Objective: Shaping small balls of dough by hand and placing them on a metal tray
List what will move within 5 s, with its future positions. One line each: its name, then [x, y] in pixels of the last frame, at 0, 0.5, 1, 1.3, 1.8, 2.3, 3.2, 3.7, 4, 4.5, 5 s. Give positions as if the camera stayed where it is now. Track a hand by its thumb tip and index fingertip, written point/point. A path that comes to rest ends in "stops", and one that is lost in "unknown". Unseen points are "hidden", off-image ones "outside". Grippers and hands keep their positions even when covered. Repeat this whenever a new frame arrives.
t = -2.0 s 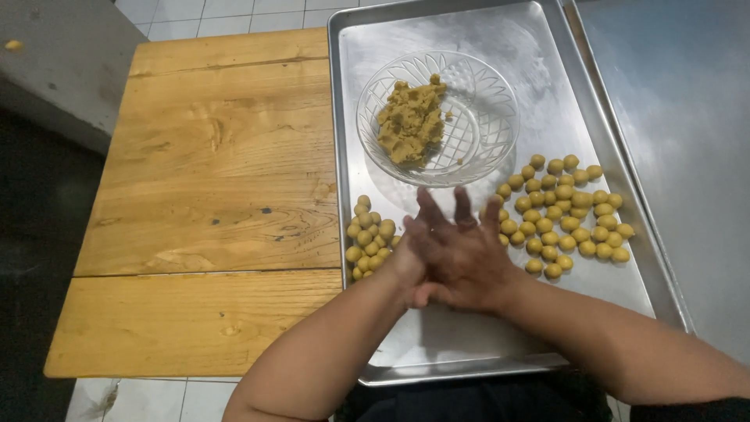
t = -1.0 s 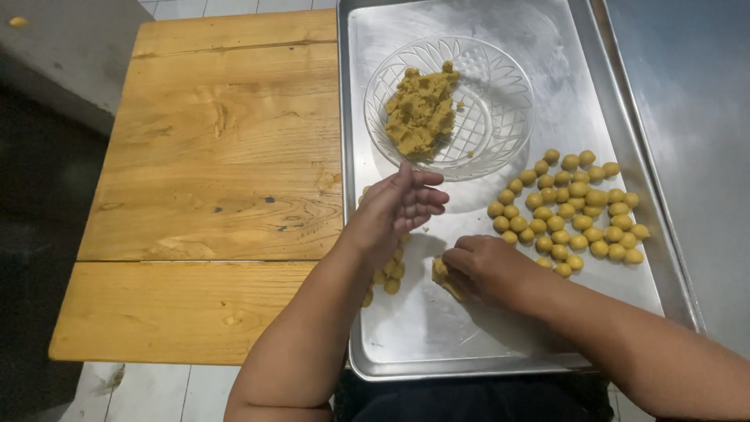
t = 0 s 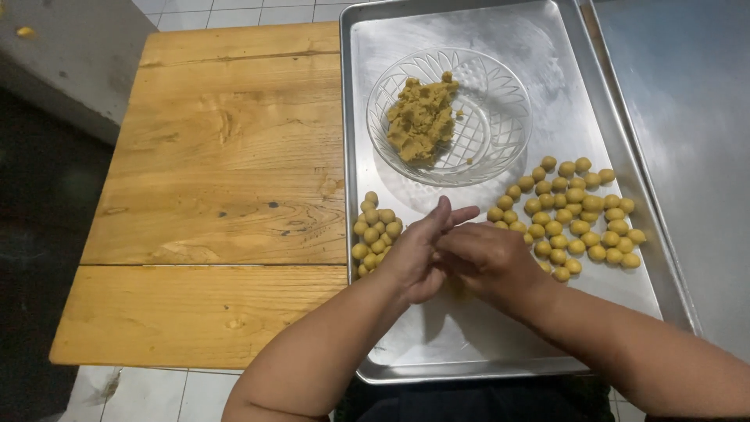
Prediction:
small yellow dough ball: [434, 248] [437, 242] [440, 248] [442, 251] [445, 257] [449, 264] hidden hidden hidden hidden hidden
left hand: [441, 198]/[473, 208] [402, 191]/[465, 193] [390, 191]/[457, 202] [370, 200]/[446, 189] [391, 202]/[480, 193] [402, 195]/[492, 212] [378, 198]/[461, 191] [400, 204]/[466, 196] [407, 212]/[476, 203] [385, 220]/[480, 208] [396, 205]/[473, 203]
right hand: [434, 256]/[425, 248] [466, 246]/[454, 220] [466, 226]/[445, 231] [408, 343]/[399, 234] [419, 289]/[443, 191] [468, 283]/[441, 176] [408, 352]/[389, 248] [432, 325]/[433, 228] [409, 365]/[418, 247] [412, 350]/[426, 232] [423, 316]/[438, 210]

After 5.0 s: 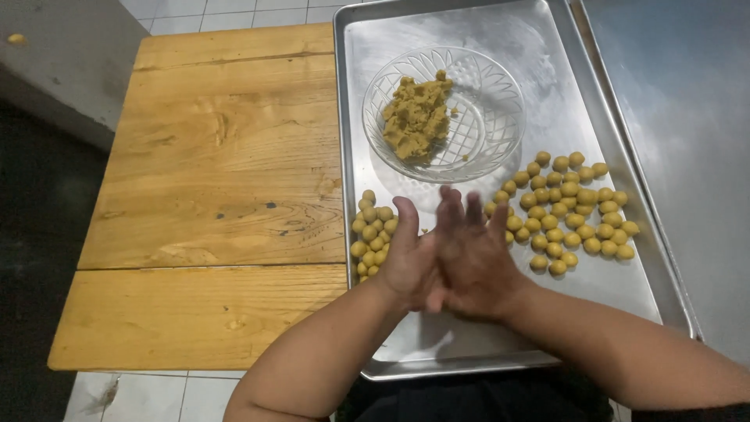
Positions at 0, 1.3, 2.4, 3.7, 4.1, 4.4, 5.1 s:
small yellow dough ball: hidden [420, 232] hidden hidden [385, 200] stops
left hand: [393, 205]/[470, 201] [401, 170]/[448, 201] [404, 173]/[424, 176] [374, 203]/[465, 196] [389, 212]/[485, 210] [391, 209]/[475, 211] [397, 201]/[485, 216]
right hand: [423, 314]/[435, 208] [436, 260]/[433, 246] [450, 264]/[445, 257] [420, 283]/[425, 193] [426, 305]/[436, 192] [407, 348]/[413, 222] [419, 286]/[443, 168]

